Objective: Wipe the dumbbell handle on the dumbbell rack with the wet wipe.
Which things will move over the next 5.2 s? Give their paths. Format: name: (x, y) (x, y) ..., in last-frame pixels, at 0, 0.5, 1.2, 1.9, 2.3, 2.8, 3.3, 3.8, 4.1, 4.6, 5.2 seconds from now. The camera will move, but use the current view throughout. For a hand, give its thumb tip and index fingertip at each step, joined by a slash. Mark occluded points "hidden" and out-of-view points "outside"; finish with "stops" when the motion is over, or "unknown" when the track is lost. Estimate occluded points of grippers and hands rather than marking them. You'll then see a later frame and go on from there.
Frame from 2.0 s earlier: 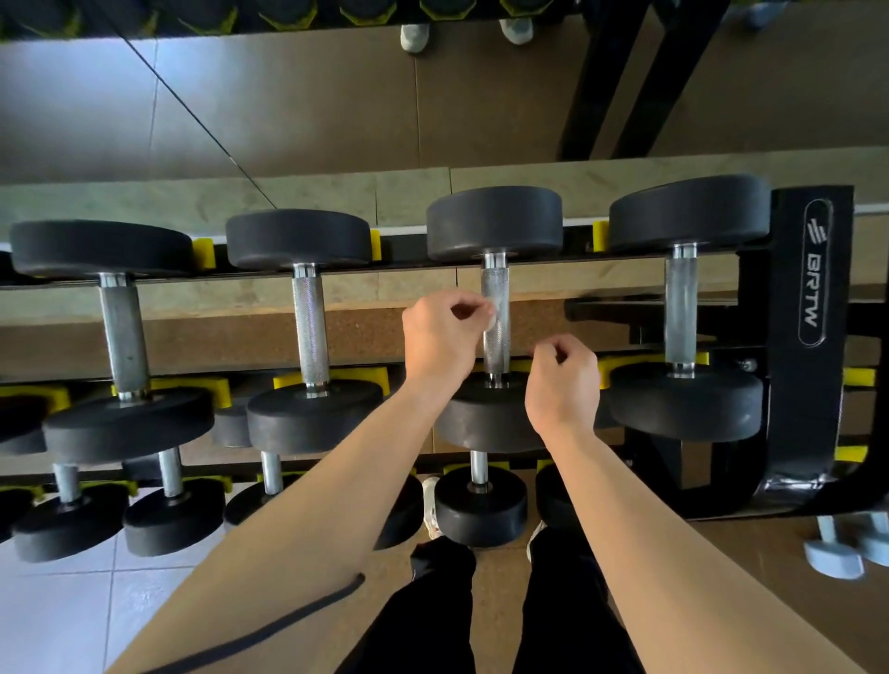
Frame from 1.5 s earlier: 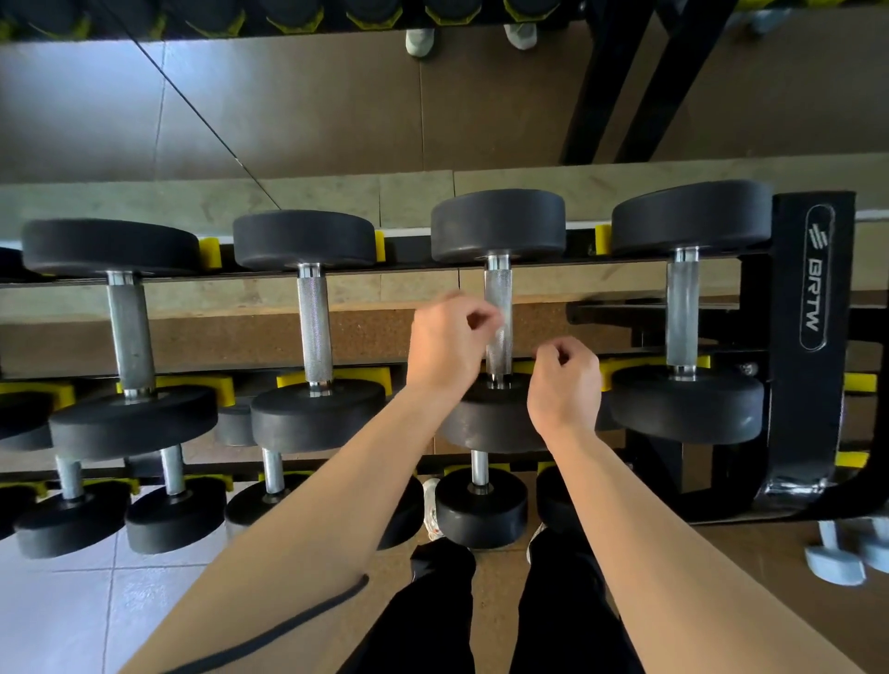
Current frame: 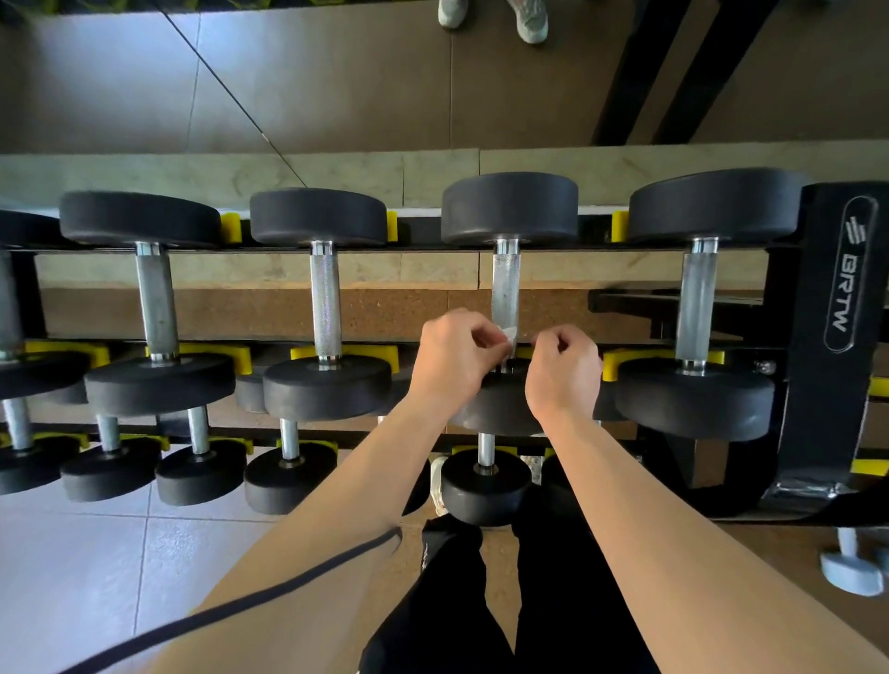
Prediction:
small white wet wipe: (510, 335) (511, 334) (498, 285) (487, 309) (506, 281) (512, 269) (493, 265) (512, 278) (523, 252) (522, 304) (522, 333)
left hand: (507, 346)/(503, 341) (505, 339)/(503, 332) (449, 307)/(456, 291) (449, 308)/(454, 294) (449, 308)/(456, 295) stops
right hand: (551, 335)/(533, 343) (520, 332)/(513, 323) (507, 289)/(504, 280) (496, 319)/(490, 309) (508, 280)/(509, 274) (517, 264)/(516, 258) (502, 274)/(502, 257) (516, 276)/(516, 272) (526, 251)/(525, 244) (523, 299)/(521, 297) (521, 327)/(520, 323)

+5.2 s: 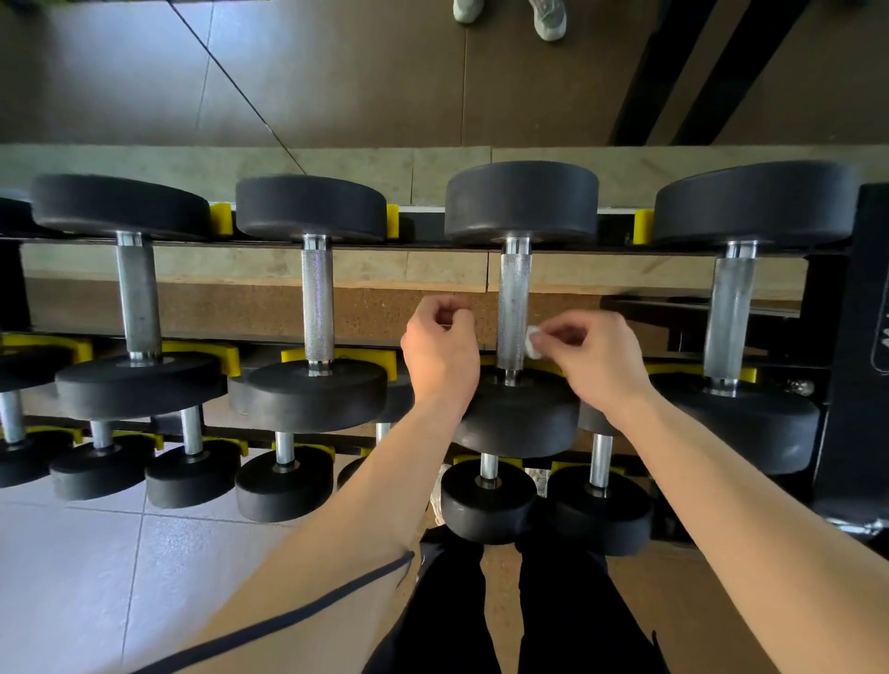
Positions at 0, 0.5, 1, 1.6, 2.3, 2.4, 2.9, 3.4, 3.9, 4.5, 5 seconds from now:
small white wet wipe: (532, 342) (519, 339) (510, 312) (499, 278) (503, 293) (499, 328) (522, 332) (521, 324) (510, 268) (498, 267) (521, 305)
left hand: (458, 314)/(467, 299) (456, 314)/(467, 303) (469, 315)/(480, 303) (489, 267)/(484, 253) (498, 292)/(496, 290) (498, 333)/(495, 330) (519, 336)/(516, 329) (508, 328)/(513, 318) (472, 308)/(476, 298) (459, 325)/(462, 317) (469, 326)/(470, 316)
right hand: (531, 336)/(530, 331) (515, 346)/(520, 334) (510, 309)/(513, 306) (546, 320)/(549, 302) (547, 328)/(537, 316) (548, 328)/(538, 316) (553, 328)/(545, 316) (519, 332)/(521, 307) (515, 286)/(517, 264) (510, 280)/(502, 270) (521, 318)/(526, 315)

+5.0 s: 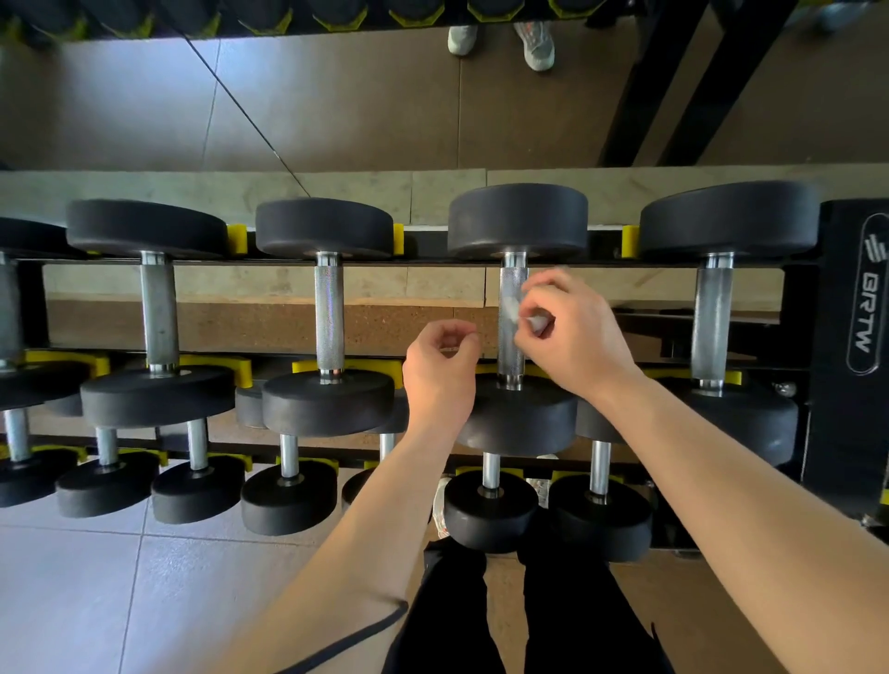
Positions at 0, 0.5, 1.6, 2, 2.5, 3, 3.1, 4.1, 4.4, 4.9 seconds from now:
small white wet wipe: (520, 314) (519, 299) (521, 305) (531, 294) (495, 380) (315, 382) (286, 371) (314, 281) (321, 314) (317, 334)
left hand: (472, 334)/(473, 325) (475, 330)/(478, 321) (477, 324)/(480, 315) (474, 325)/(482, 317) (492, 372)/(485, 357) (303, 363)/(298, 354) (276, 349)/(274, 340) (314, 276)/(312, 264) (316, 305)/(320, 298) (314, 333)/(313, 330)
right hand: (520, 326)/(525, 322) (531, 304)/(523, 280) (520, 302)/(523, 301) (529, 282)/(531, 281) (493, 374)/(494, 368) (376, 367)/(360, 366) (351, 368)/(340, 366) (361, 343)/(345, 354) stops

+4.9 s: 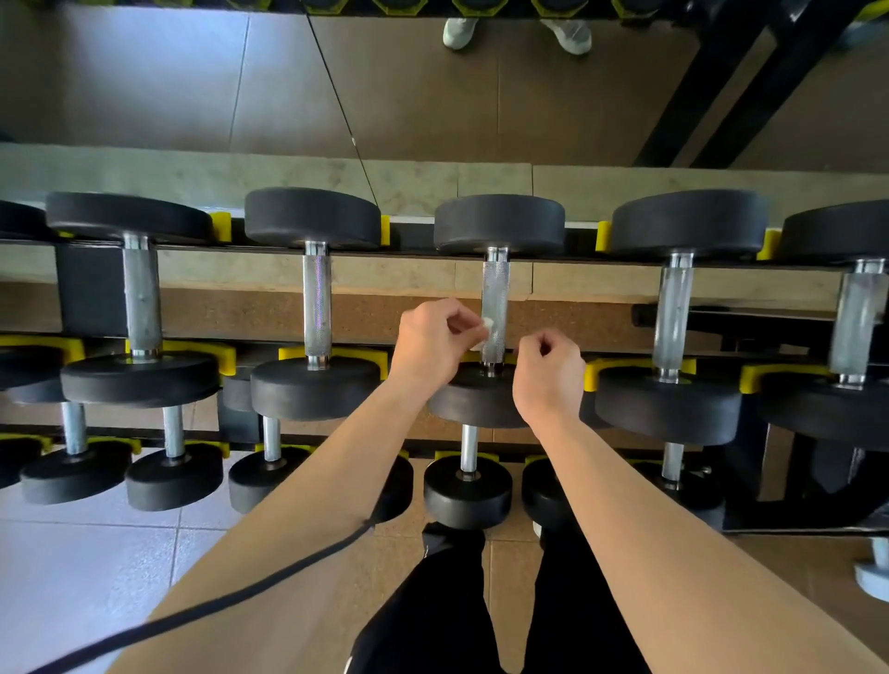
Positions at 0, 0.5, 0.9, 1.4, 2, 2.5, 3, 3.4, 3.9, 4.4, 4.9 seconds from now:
small white wet wipe: (486, 328) (487, 319) (482, 294) (491, 307) (494, 301) (494, 326) (495, 288) (499, 283) (494, 340) (495, 341) (493, 350)
left hand: (485, 327)/(481, 325) (484, 325)/(483, 322) (477, 286)/(478, 282) (490, 298)/(490, 294) (488, 273)/(490, 269) (476, 322)/(477, 314) (456, 295)/(459, 284) (459, 301)/(464, 291) stops
right hand: (530, 337)/(516, 348) (532, 337)/(518, 347) (533, 337)/(518, 348) (532, 337)/(518, 349) (531, 338)/(520, 348) (487, 332)/(487, 316) (497, 284)/(500, 274) (504, 283)/(504, 266) (496, 338)/(493, 332) (498, 342)/(493, 336) (496, 344)/(495, 341)

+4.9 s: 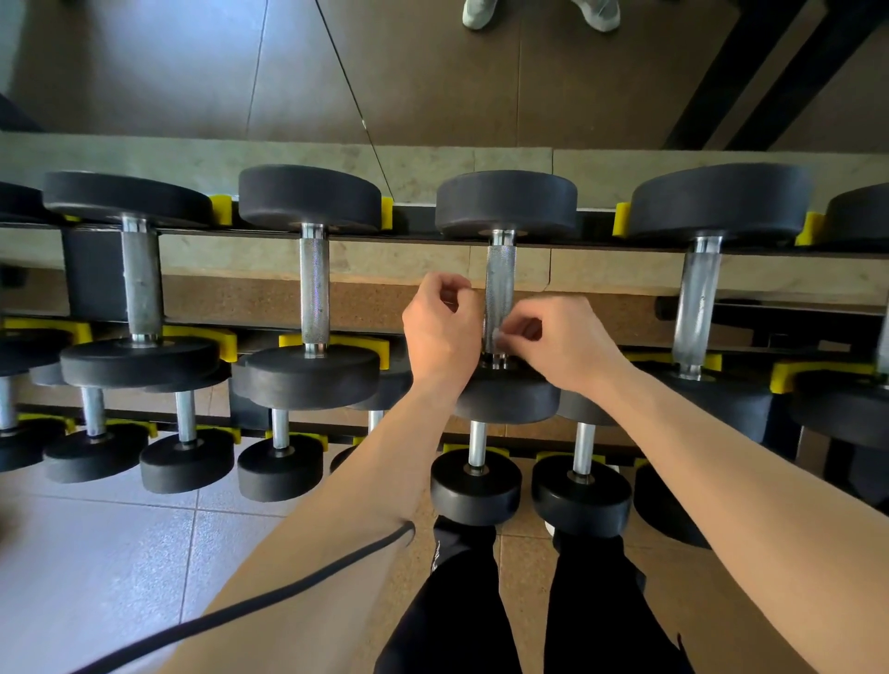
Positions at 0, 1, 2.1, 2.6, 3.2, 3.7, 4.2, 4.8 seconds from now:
small white wet wipe: (497, 341) (506, 296) (511, 310) (506, 331) (501, 328) (503, 308) (515, 327) (493, 296)
left hand: (462, 291)/(469, 282) (463, 291)/(470, 282) (469, 292)/(477, 283) (460, 312)/(472, 304) (496, 336)/(495, 312) (505, 321)/(498, 300) (509, 324)/(512, 316) (494, 285)/(488, 280)
right hand: (500, 335)/(499, 331) (506, 295)/(511, 283) (510, 321)/(511, 319) (511, 328)/(512, 329) (509, 327)/(508, 316) (545, 336)/(537, 322) (548, 342)/(537, 331) (541, 340)/(528, 331)

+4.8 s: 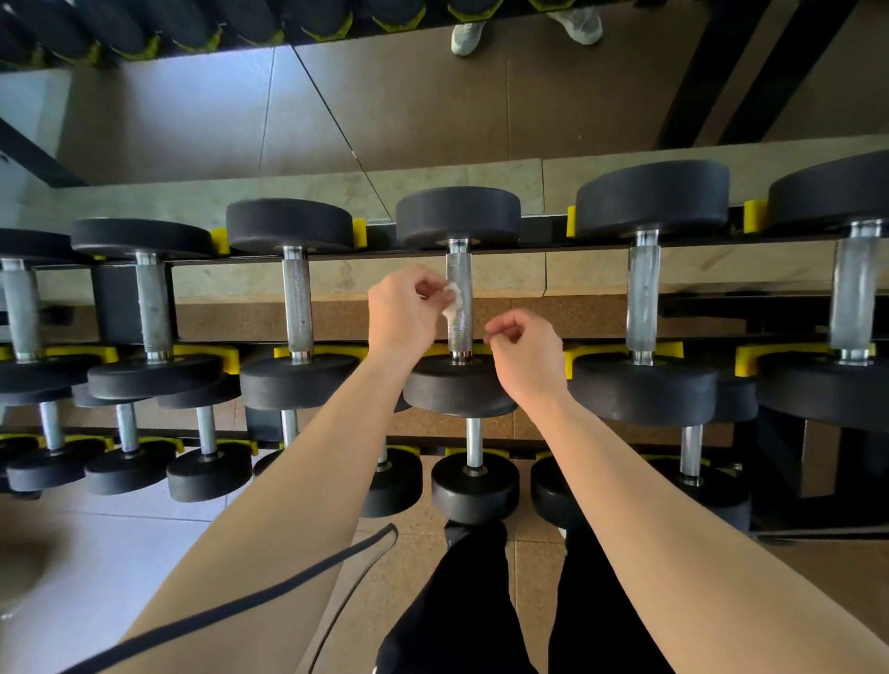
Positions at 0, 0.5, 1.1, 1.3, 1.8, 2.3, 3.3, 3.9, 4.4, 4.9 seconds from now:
small white wet wipe: (451, 299) (439, 282) (463, 328) (471, 331) (464, 286) (467, 306) (470, 327) (465, 311) (344, 349) (261, 338)
left hand: (450, 289)/(446, 285) (432, 275)/(427, 267) (454, 324)/(453, 311) (461, 329)/(465, 314) (415, 325)/(415, 312) (419, 319)/(420, 309) (431, 319)/(433, 308) (422, 320)/(424, 308) (343, 348)/(347, 334) (250, 328)/(254, 316)
right hand: (498, 336)/(485, 328) (491, 325)/(484, 320) (469, 327)/(461, 316) (471, 321)/(471, 311) (460, 289)/(464, 287) (457, 301)/(464, 295) (469, 316)/(472, 315) (466, 311)/(468, 311) (353, 348)/(351, 341) (312, 340)/(313, 338)

